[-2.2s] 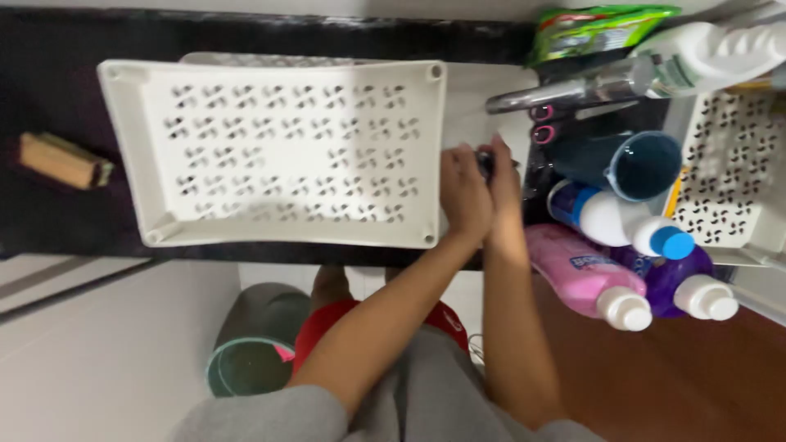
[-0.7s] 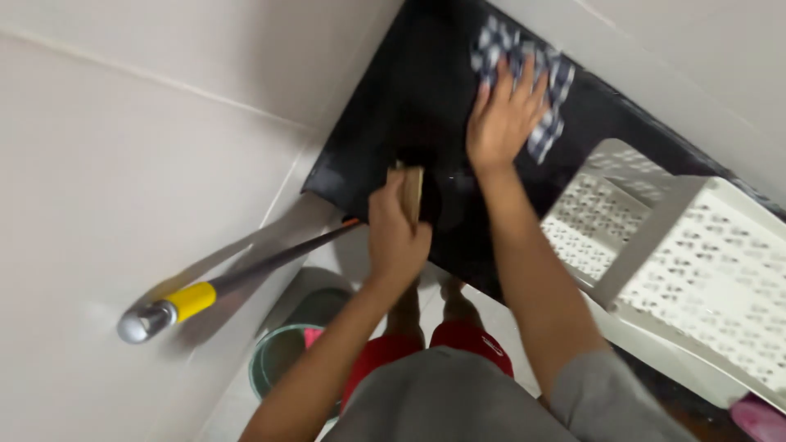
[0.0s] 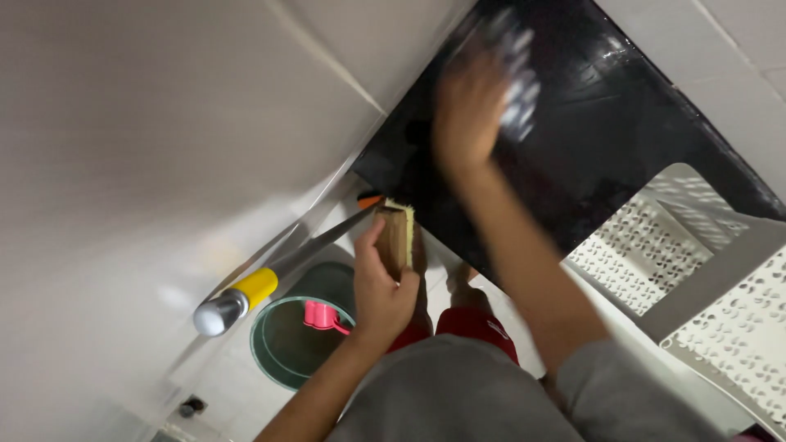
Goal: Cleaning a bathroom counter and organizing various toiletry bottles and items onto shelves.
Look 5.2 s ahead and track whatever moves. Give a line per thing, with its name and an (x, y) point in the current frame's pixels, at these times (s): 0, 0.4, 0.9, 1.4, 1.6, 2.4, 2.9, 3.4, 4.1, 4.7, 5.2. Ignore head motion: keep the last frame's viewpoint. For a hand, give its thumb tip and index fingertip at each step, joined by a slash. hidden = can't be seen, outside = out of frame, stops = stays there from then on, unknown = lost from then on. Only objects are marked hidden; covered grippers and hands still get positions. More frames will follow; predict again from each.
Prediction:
blue and white checkered cloth: (510, 80) (561, 94) (584, 146) (626, 165) (531, 212) (578, 174) (475, 267) (589, 323) (625, 335) (638, 344) (698, 355)
wooden scrub brush with yellow bristles: (397, 236) (416, 225) (420, 231) (427, 246) (417, 244) (418, 262) (469, 294) (570, 345) (652, 355) (603, 283) (594, 258)
white two-tier plastic rack: (700, 282) (700, 282) (700, 282) (700, 282) (700, 282) (700, 282) (700, 282) (700, 282) (700, 282) (752, 292) (769, 310)
left hand: (405, 267)/(379, 220) (421, 258)/(404, 207) (425, 263)/(416, 211) (432, 278)/(426, 227) (420, 274)/(416, 224) (418, 294)/(418, 245) (465, 325)/(478, 281) (559, 372)/(595, 343) (646, 383)/(684, 355) (623, 303)/(631, 239) (609, 268)/(615, 255)
right hand: (454, 89)/(471, 64) (507, 79)/(541, 57) (564, 147)/(596, 125) (598, 157)/(637, 141) (507, 240)/(532, 220) (556, 178)/(589, 159) (460, 304)/(467, 286) (598, 361)/(614, 342) (701, 383)/(701, 370) (761, 365)/(733, 344) outside

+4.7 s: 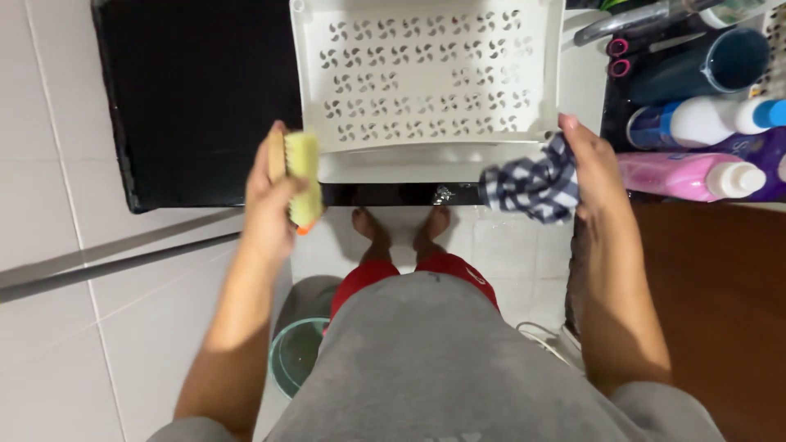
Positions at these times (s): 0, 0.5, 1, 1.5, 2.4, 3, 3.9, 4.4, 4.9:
blue and white checkered cloth: (534, 184) (550, 157) (539, 151) (543, 147) (487, 137) (312, 135) (427, 145) stops
wooden scrub brush with yellow bristles: (298, 178) (293, 161) (329, 172) (342, 171) (108, 219) (248, 242) (292, 231) (296, 189) (311, 217)
white two-tier plastic rack: (427, 74) (431, 78) (440, 91) (443, 91) (290, 81) (119, 108) (165, 92) (271, 112) (271, 112)
left hand: (301, 185)/(285, 123) (282, 164)/(305, 145) (322, 174)/(344, 163) (337, 173)/(356, 164) (98, 253)/(46, 145) (242, 253)/(225, 218) (289, 231)/(287, 227) (292, 203)/(272, 188) (460, 97)/(469, 106)
right hand: (570, 121)/(557, 120) (563, 97)/(561, 108) (519, 105)/(570, 78) (527, 100)/(568, 81) (552, 70)/(544, 54) (274, 67)/(288, 95) (292, 143)/(292, 126) (522, 148)/(515, 151) (529, 64)/(524, 75)

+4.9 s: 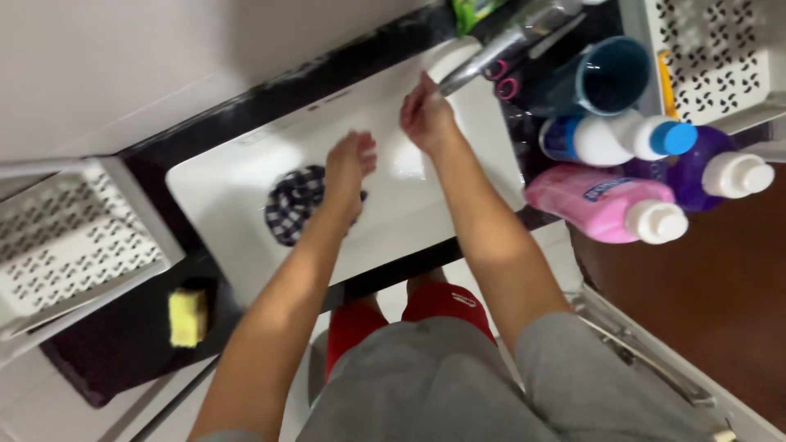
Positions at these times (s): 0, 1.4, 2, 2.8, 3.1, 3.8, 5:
pink SoSoft bottle: (602, 204) (502, 120) (480, 93) (415, 105) (450, 135) (499, 163) (311, 258)
left hand: (353, 133)/(371, 137) (459, 92)/(480, 99) (456, 78)/(460, 83) (371, 125)/(386, 122) (403, 123)/(414, 125) (458, 129)/(473, 143) (304, 229)/(332, 213)
right hand: (428, 77)/(423, 89) (467, 154)/(510, 122) (488, 119)/(528, 87) (474, 59)/(458, 66) (475, 159)/(496, 132) (508, 189)/(548, 150) (307, 279)/(308, 228)

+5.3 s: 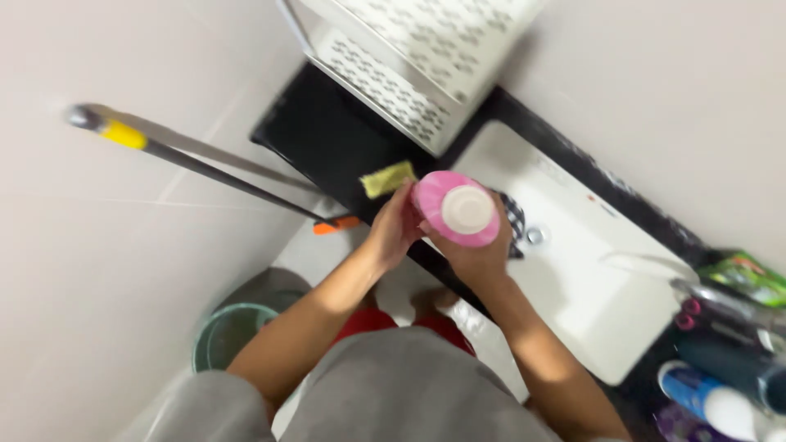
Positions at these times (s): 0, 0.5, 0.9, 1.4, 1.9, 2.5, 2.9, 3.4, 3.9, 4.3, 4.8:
pink SoSoft bottle: (454, 209) outside (308, 57) (357, 18) (334, 19) outside stops
purple bottle with white cap: (682, 424) (682, 424) (682, 424) (682, 424) (682, 424) (682, 424) (682, 424) (687, 386) (632, 405) (562, 296) (572, 282)
left hand: (404, 181)/(432, 191) outside/(294, 4) (302, 96)/(320, 96) (364, 41)/(355, 17) (349, 57)/(337, 42) (428, 218)/(432, 207) (608, 326)/(597, 315) (630, 346)/(610, 338) (595, 325)/(577, 330) (574, 251)/(576, 273) (594, 240)/(594, 255)
right hand: (423, 225)/(457, 186) outside (290, 83)/(309, 42) (354, 16)/(390, 6) (329, 39)/(338, 35) (459, 217)/(477, 205) (627, 384)/(650, 405) (690, 376)/(726, 398) (634, 399)/(666, 418) (578, 310)/(625, 306) (579, 292)/(629, 289)

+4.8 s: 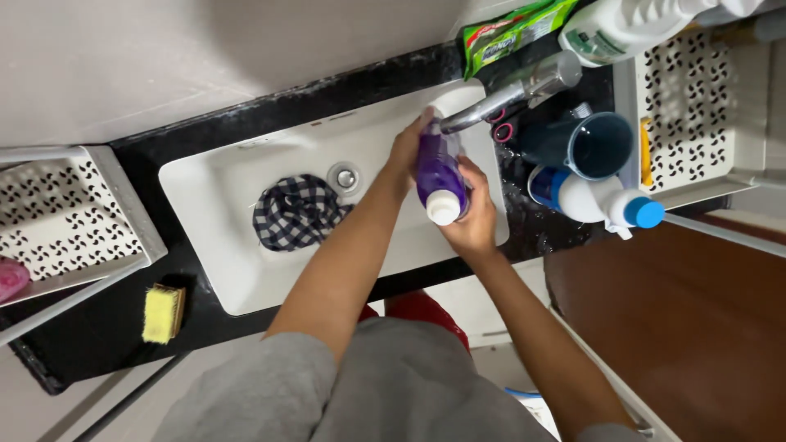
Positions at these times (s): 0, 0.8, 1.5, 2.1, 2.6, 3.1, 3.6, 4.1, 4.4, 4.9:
purple bottle with white cap: (440, 169) (361, 179) (23, 271) outside outside outside outside (14, 160) stops
white bottle with blue cap: (589, 198) (589, 198) (589, 198) (589, 198) (589, 198) (589, 198) (589, 198) (591, 176) (613, 173) (500, 133)
left hand: (427, 108)/(441, 120) (306, 167)/(323, 170) outside outside outside outside (262, 264)/(282, 250) (444, 233)/(445, 231) (479, 188)/(478, 194) (477, 84)/(490, 96)
right hand: (428, 201)/(463, 165) (316, 235)/(339, 176) outside outside outside outside (360, 246)/(375, 224) (590, 201)/(664, 193) (615, 188)/(662, 180) (511, 153)/(540, 131)

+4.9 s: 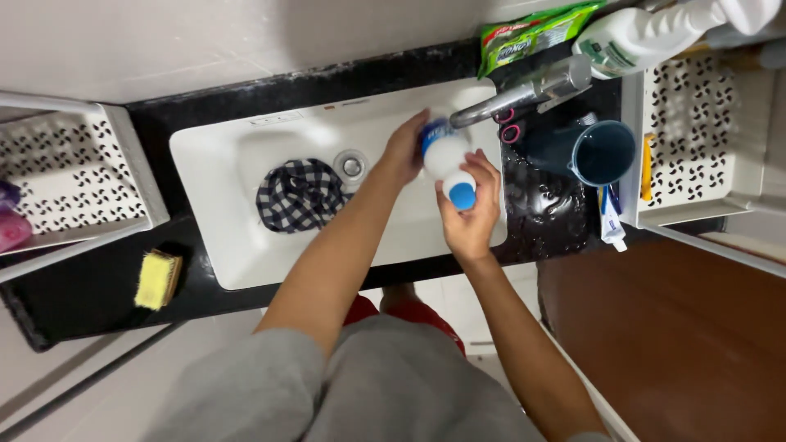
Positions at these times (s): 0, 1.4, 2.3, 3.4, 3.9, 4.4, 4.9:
white bottle with blue cap: (447, 157) (346, 153) outside outside hidden hidden hidden
white spray bottle with green label: (651, 37) (651, 37) (651, 37) (651, 37) (651, 37) outside outside
left hand: (425, 109)/(442, 119) (313, 163)/(341, 153) outside (13, 311)/outside (405, 172)/(406, 136) outside (412, 118)/(409, 73)
right hand: (438, 185)/(462, 165) (297, 206)/(321, 143) unknown

